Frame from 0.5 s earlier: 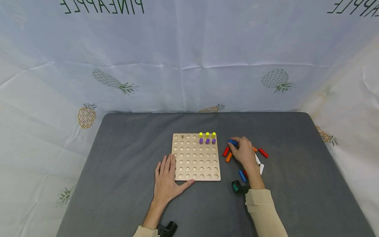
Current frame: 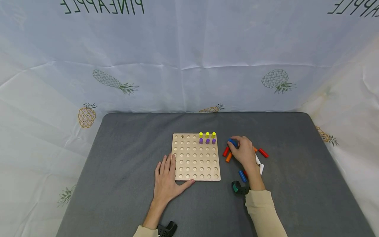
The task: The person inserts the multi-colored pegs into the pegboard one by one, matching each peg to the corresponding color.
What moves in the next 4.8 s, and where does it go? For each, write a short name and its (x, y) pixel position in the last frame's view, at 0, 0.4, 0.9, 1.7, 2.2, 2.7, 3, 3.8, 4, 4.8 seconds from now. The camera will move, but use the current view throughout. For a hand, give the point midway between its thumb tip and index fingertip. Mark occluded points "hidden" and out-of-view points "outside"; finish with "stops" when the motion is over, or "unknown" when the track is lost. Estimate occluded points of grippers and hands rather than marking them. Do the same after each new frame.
blue peg: (233, 142) (232, 141) (231, 141) (226, 140) (218, 142) (211, 143) (206, 144) (202, 146) stops
right hand: (230, 142) (230, 142) (230, 142) (225, 142) (218, 145) (209, 145) (204, 146) (200, 147) stops

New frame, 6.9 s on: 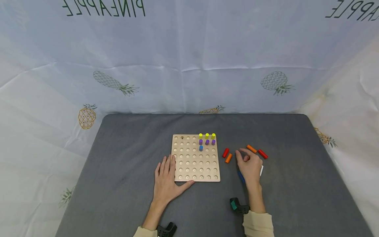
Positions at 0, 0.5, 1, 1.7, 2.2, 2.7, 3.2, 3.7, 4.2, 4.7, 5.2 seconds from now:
blue peg: (239, 156) (239, 155) (239, 154) (238, 156) (239, 155) (238, 154) (236, 151) (234, 147) (227, 146) (220, 145) (211, 145)
right hand: (239, 151) (240, 153) (239, 154) (237, 155) (237, 154) (237, 152) (236, 151) (233, 149) (226, 146) (219, 147) (210, 147)

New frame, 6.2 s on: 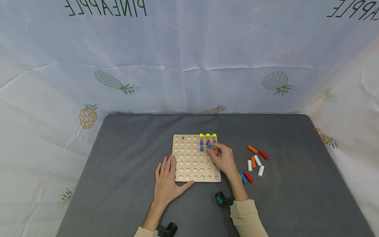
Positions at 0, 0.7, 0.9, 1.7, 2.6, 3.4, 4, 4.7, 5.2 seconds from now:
blue peg: (243, 178) (243, 178) (243, 178) hidden hidden (243, 175) (242, 177) (242, 176) (241, 169)
right hand: (207, 148) (207, 149) (208, 149) (214, 152) (231, 166) (240, 175) (240, 176) (240, 175) (240, 171)

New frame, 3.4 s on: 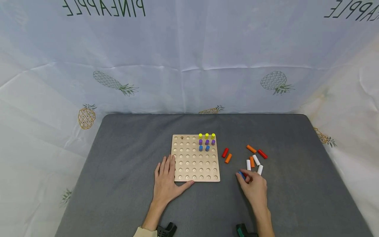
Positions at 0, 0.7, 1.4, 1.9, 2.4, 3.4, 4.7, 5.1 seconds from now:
blue peg: (242, 175) (241, 176) (241, 175) (240, 168) (236, 162) (225, 151) (215, 148) (214, 148)
right hand: (239, 175) (239, 176) (239, 175) (239, 170) (236, 164) (224, 153) (214, 149) (213, 149)

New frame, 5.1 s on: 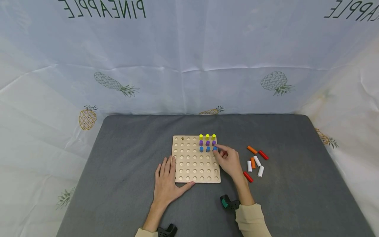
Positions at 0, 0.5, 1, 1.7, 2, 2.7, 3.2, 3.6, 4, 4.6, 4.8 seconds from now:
right hand: (214, 150) (215, 150) (223, 149) (227, 152) (227, 152) (228, 151) (227, 150) (225, 151) stops

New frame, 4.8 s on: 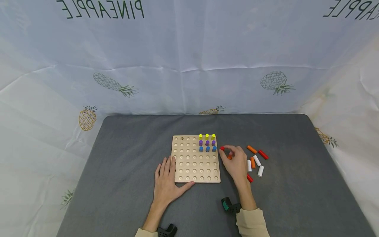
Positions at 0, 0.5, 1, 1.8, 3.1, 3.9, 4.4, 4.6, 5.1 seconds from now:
red peg: (223, 149) (219, 148) (214, 149) (203, 154) stops
right hand: (223, 150) (219, 151) (213, 152) (201, 156) (201, 158) (215, 163) (226, 167) (231, 170) (241, 173)

